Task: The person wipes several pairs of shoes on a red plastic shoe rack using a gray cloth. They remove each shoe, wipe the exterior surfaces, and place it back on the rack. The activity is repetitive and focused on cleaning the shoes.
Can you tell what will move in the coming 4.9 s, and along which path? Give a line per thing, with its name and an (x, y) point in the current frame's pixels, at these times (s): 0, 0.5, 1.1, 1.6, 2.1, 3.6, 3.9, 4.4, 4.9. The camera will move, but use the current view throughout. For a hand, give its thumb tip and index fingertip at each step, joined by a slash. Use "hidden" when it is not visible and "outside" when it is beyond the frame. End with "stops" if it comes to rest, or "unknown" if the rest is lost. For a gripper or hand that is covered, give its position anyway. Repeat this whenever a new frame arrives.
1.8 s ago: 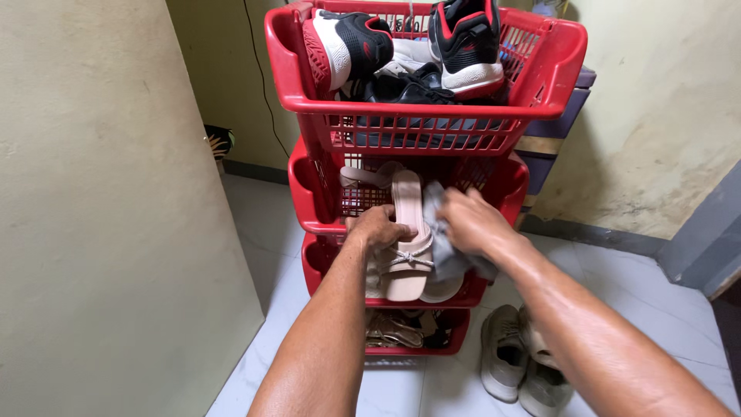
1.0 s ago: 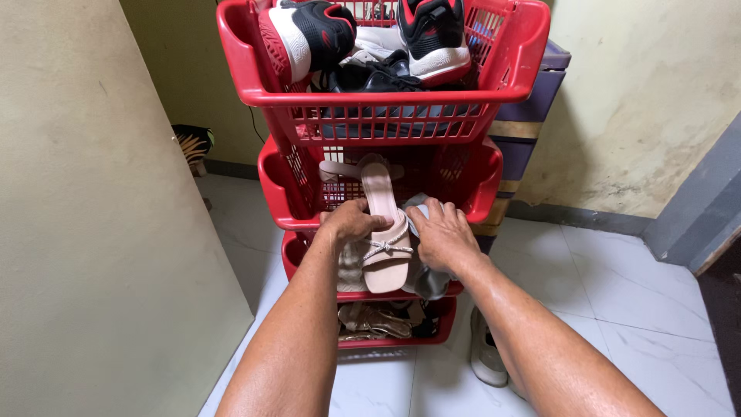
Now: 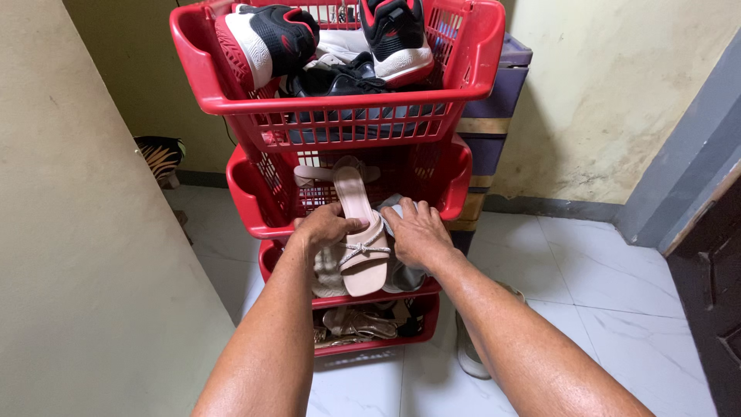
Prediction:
beige sandal with knotted strap: (360, 232) (358, 232) (359, 233) (360, 233) (363, 250) (361, 231) (346, 229) hidden hidden
gray cloth: (397, 255) (397, 256) (396, 255) (398, 242) (354, 201) (386, 255) (427, 232) (369, 215) (389, 209)
left hand: (367, 223)/(359, 216) (365, 224)/(358, 216) (365, 223)/(357, 217) (365, 224)/(358, 214) (352, 225)/(349, 215) (362, 230)/(360, 217) (351, 228)/(345, 216) (359, 214)/(357, 207) (381, 237)/(374, 214)
right hand: (410, 241)/(385, 212) (407, 239)/(383, 210) (407, 242)/(385, 213) (407, 238)/(383, 210) (359, 213)/(339, 188) (392, 234)/(386, 216) (435, 206)/(430, 192) (365, 185)/(365, 143) (379, 159)/(386, 154)

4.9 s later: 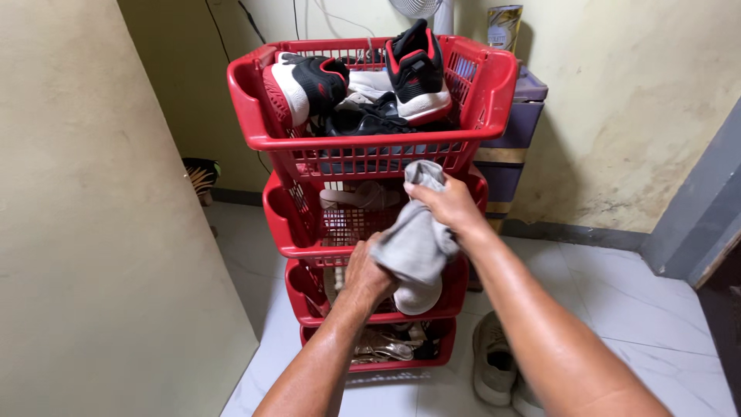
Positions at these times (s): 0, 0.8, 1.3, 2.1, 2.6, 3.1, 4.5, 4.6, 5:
beige sandal with knotted strap: hidden (403, 233) (379, 252) (386, 261) (386, 263) (386, 263) (388, 266) stops
gray cloth: (416, 235) (434, 241) (420, 253) (422, 267) (421, 271) (422, 271) (419, 258) (408, 240) (414, 262)
left hand: (408, 261)/(402, 240) (401, 263)/(396, 258) (374, 210)/(381, 235) (375, 221)/(366, 248) (375, 222)/(366, 251) (378, 222)/(367, 251) (382, 225)/(366, 246) (379, 229)/(366, 249) (377, 238)/(367, 249)
right hand: (408, 189)/(414, 185) (430, 198)/(422, 194) (419, 219)/(429, 197) (405, 237)/(415, 221) (406, 237)/(415, 221) (404, 239)/(413, 220) (402, 217)/(403, 200) (390, 205)/(394, 194) (393, 231)/(383, 218)

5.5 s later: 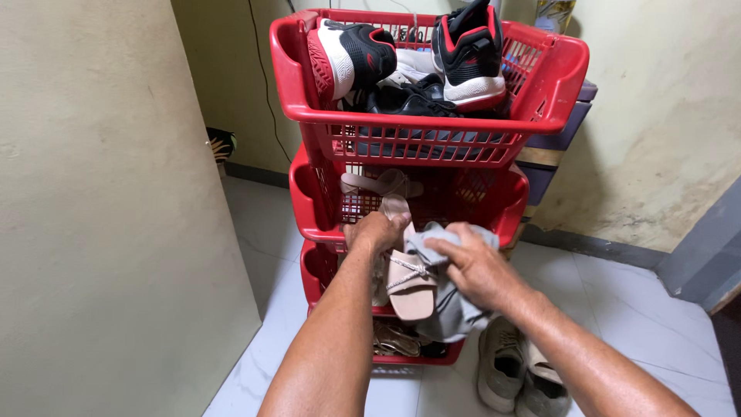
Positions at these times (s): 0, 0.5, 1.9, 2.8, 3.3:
beige sandal with knotted strap: (405, 259) (406, 262) (403, 258) (395, 266) (404, 241)
gray cloth: (446, 278) (462, 290) (449, 263) (442, 264) (458, 279)
left hand: (404, 215)/(386, 235) (406, 217)/(384, 231) (400, 218)/(379, 235) (405, 219)/(385, 238) (382, 209)/(381, 224)
right hand: (450, 265)/(425, 238) (462, 270)/(437, 248) (440, 238)/(421, 219) (422, 254)/(398, 241) (465, 237)/(455, 221)

